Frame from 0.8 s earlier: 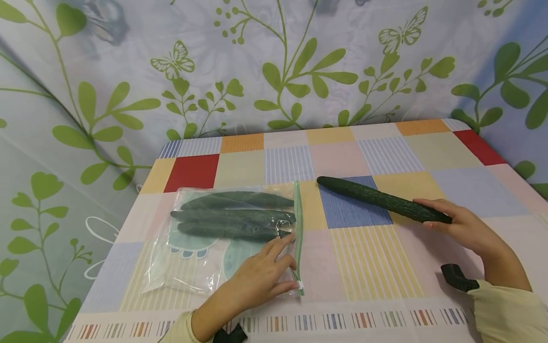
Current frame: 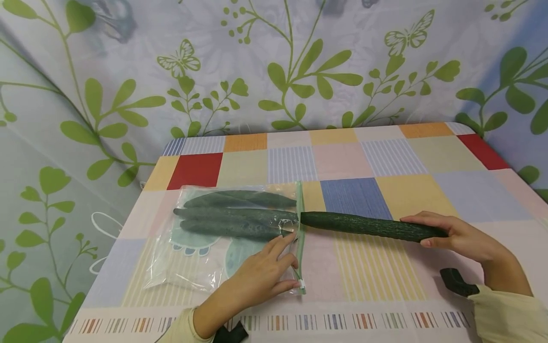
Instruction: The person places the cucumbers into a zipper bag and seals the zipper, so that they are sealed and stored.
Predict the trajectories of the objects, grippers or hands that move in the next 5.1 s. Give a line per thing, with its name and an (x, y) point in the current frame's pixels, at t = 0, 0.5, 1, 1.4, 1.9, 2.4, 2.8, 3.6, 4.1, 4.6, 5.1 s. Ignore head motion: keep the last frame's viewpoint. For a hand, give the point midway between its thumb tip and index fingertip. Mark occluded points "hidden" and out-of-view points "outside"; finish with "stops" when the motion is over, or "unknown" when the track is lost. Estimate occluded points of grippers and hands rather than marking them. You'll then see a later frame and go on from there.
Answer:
dark green cucumber: (373, 226) (360, 231) (341, 231) (313, 230) (278, 228) (255, 226) (258, 227) (257, 227) (244, 222) (230, 220) (228, 222)
right hand: (416, 231) (405, 234) (385, 232) (355, 230) (322, 228) (295, 232) (308, 232) (320, 241) (307, 237) (293, 238) (301, 237)

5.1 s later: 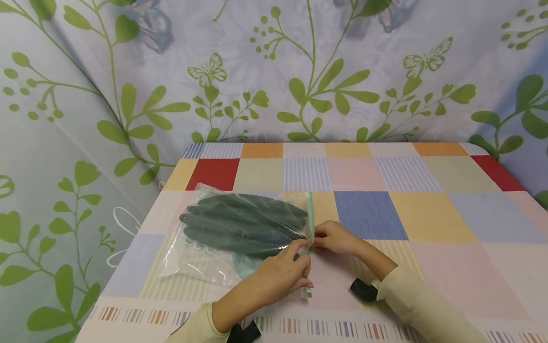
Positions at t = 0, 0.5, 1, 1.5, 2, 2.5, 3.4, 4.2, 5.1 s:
left hand: (312, 282) (314, 278) (312, 292) (317, 322) (325, 301) (330, 304) stops
right hand: (314, 245) (319, 289) (312, 299) (314, 301) (323, 297) (325, 299) (322, 271) (321, 244) (319, 225)

